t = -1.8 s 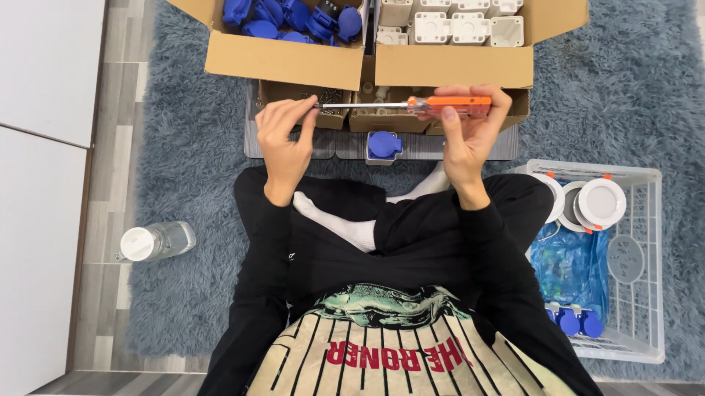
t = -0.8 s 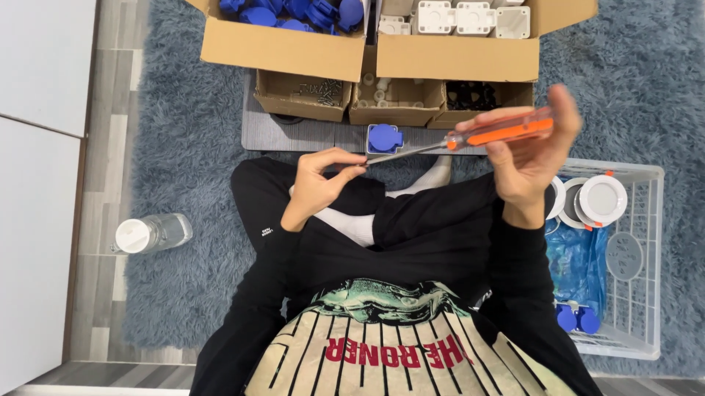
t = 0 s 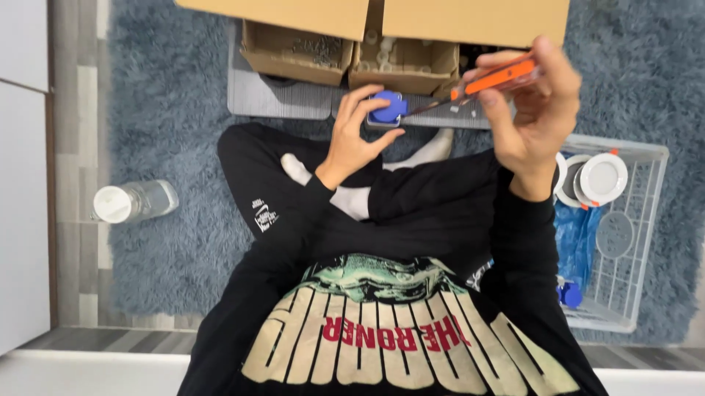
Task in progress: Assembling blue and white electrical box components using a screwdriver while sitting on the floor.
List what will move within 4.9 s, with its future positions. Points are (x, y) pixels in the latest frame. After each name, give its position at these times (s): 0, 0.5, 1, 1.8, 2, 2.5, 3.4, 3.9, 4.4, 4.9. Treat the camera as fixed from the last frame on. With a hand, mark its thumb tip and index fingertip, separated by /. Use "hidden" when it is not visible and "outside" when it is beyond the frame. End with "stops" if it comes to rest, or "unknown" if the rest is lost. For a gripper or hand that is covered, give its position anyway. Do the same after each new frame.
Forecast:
orange-handled screwdriver: (469, 89) (457, 97) (459, 91) (454, 91) (459, 89) (453, 89) (454, 95) (450, 88) (455, 88) (448, 103)
right hand: (483, 91)/(542, 44) (465, 105)/(506, 57) (449, 91)/(501, 39) (438, 94)/(476, 38) (429, 75)/(489, 31) (454, 109)/(473, 35) (454, 107)/(470, 39) (437, 88)/(465, 21) (431, 84)/(466, 36) (465, 122)/(455, 41)

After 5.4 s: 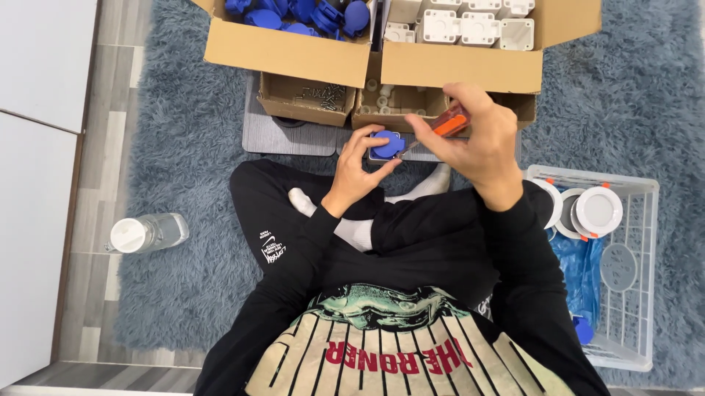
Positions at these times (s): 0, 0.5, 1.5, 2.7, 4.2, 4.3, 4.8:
orange-handled screwdriver: (438, 128) (431, 128) (436, 125) (382, 102) (443, 138) (445, 145) (434, 164)
small metal screw: hidden hidden hidden hidden (337, 134) (340, 142) (360, 178)
left hand: (400, 162)/(389, 141) (399, 163)/(386, 141) (399, 163)/(386, 141) (401, 166)/(388, 136) (338, 133)/(343, 129) (341, 139)/(346, 134) (387, 185)/(384, 155)
right hand: (411, 112)/(445, 82) (430, 143)/(435, 90) (427, 130)/(449, 79) (388, 105)/(411, 82) (475, 143)/(518, 130) (474, 150)/(516, 137) (441, 167)/(486, 127)

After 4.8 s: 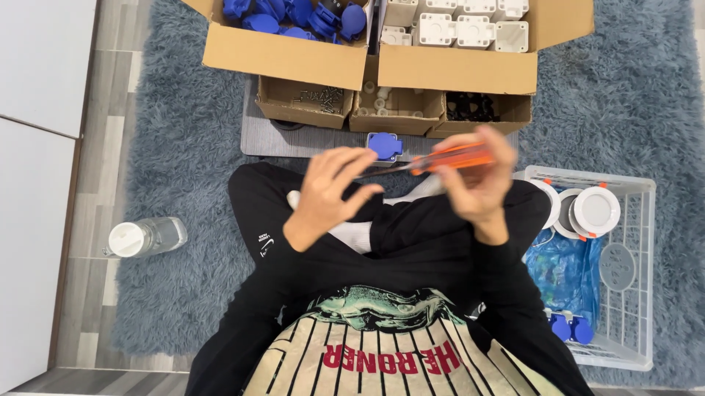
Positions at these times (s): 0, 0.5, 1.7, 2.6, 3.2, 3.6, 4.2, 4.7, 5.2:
orange-handled screwdriver: (427, 163) (378, 170) (219, 192) (353, 143) (378, 144) (386, 146) (391, 149) stops
blue and white socket box: (383, 147) (383, 147) (383, 147) (394, 138) (396, 147) stops
small metal screw: (355, 177) hidden hidden (381, 152) (386, 152) (387, 155) hidden hidden hidden
left hand: (381, 185)/(378, 154) (382, 186)/(380, 152) (234, 199)/(191, 180) (363, 153)/(340, 122) (372, 146)/(389, 130) (382, 149)/(400, 135) (400, 160)/(410, 133) (404, 164)/(415, 138) (406, 164)/(414, 140)
right hand: (434, 166)/(477, 126) (389, 177)/(405, 137) (512, 201)/(517, 204) (378, 174)/(390, 151) (376, 177)/(389, 156) stops

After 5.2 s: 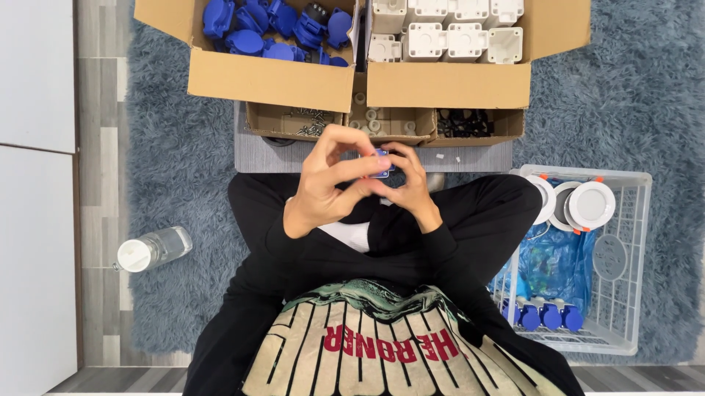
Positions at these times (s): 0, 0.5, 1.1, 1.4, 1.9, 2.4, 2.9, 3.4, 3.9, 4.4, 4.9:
orange-handled screwdriver: (368, 174) (369, 173) (364, 174) (364, 172) (367, 161) (366, 161) (366, 156) (372, 163) (366, 161) (363, 165) (371, 175)
blue and white socket box: (377, 164) (376, 166) (377, 165) (379, 162) (377, 150) (374, 143) (374, 143) (372, 144) (370, 147) (372, 148) (375, 153)
left hand: (385, 185)/(391, 160) (369, 171)/(391, 158) (387, 186)/(387, 155) (383, 176)/(389, 147) (371, 160)/(383, 128) (366, 154)/(374, 131) (380, 157)/(378, 132) (372, 155)/(383, 133) (378, 164)/(377, 135) (371, 173)/(378, 141) (374, 176)/(393, 150)
right hand: (367, 178)/(381, 157) (366, 178)/(381, 157) (368, 177)/(381, 156) (367, 175)/(381, 154) (364, 168)/(381, 146) (365, 166)/(382, 142) (365, 167)/(380, 143) (362, 169)/(378, 145) stops

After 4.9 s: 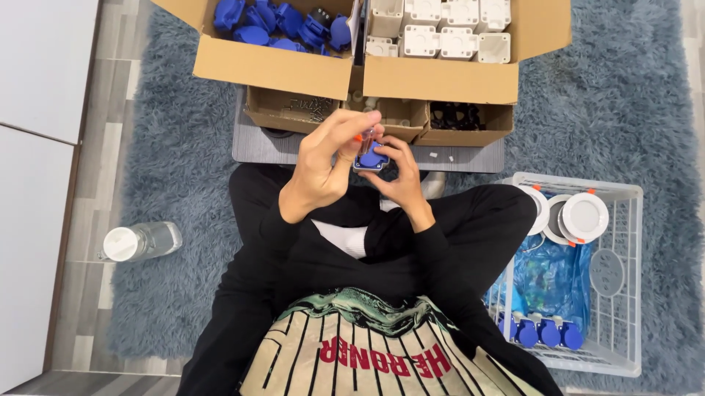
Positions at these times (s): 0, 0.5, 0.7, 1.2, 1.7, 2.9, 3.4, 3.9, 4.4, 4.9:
orange-handled screwdriver: (365, 139) (361, 137) (363, 141) (361, 139) (362, 138) (363, 124) (350, 131) (233, 103) (266, 99) (249, 100)
left hand: (367, 141)/(386, 113) (375, 147)/(377, 110) (362, 141)/(381, 114) (376, 144)/(376, 107) (366, 131)/(373, 105) (367, 134)/(374, 96) (363, 142)/(361, 100) (243, 102)/(162, 85) (276, 99)/(233, 74) (259, 99)/(197, 84)

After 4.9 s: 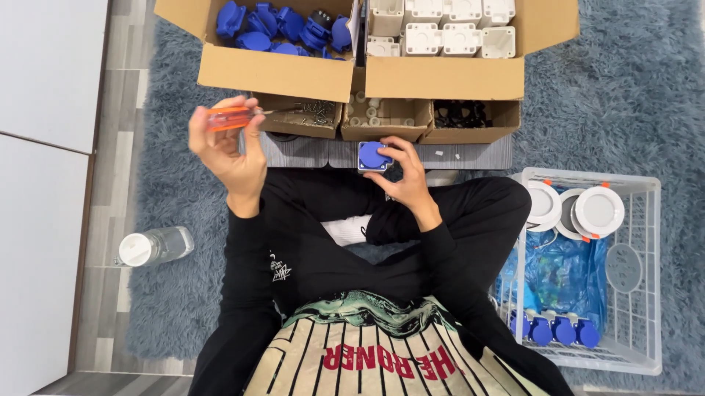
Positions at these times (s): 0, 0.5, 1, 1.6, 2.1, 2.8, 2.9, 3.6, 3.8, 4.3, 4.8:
orange-handled screwdriver: (249, 114) (244, 170) (288, 191) (292, 194) (294, 189) (270, 145) (270, 144) (305, 122) (314, 117) (340, 113) (343, 115)
small metal screw: hidden (343, 142) (371, 185) (375, 191) (371, 197) (338, 152) (337, 151) (346, 150) (347, 149) (351, 151) (352, 153)
left hand: (259, 112)/(196, 103) (244, 169)/(147, 182) (292, 193)/(206, 182) (295, 196)/(217, 179) (301, 192)/(220, 167) (286, 149)/(199, 119) (285, 147)/(200, 116) (322, 127)/(264, 94) (332, 126)/(286, 86) (332, 100)/(337, 70) (334, 103)/(346, 73)
right hand: (364, 171)/(378, 148) (383, 169)/(390, 150) (376, 185)/(374, 177) (372, 192)/(377, 185) (361, 201)/(368, 184) (358, 169)/(361, 164) (359, 168)/(363, 165) (365, 172)/(372, 180) stops

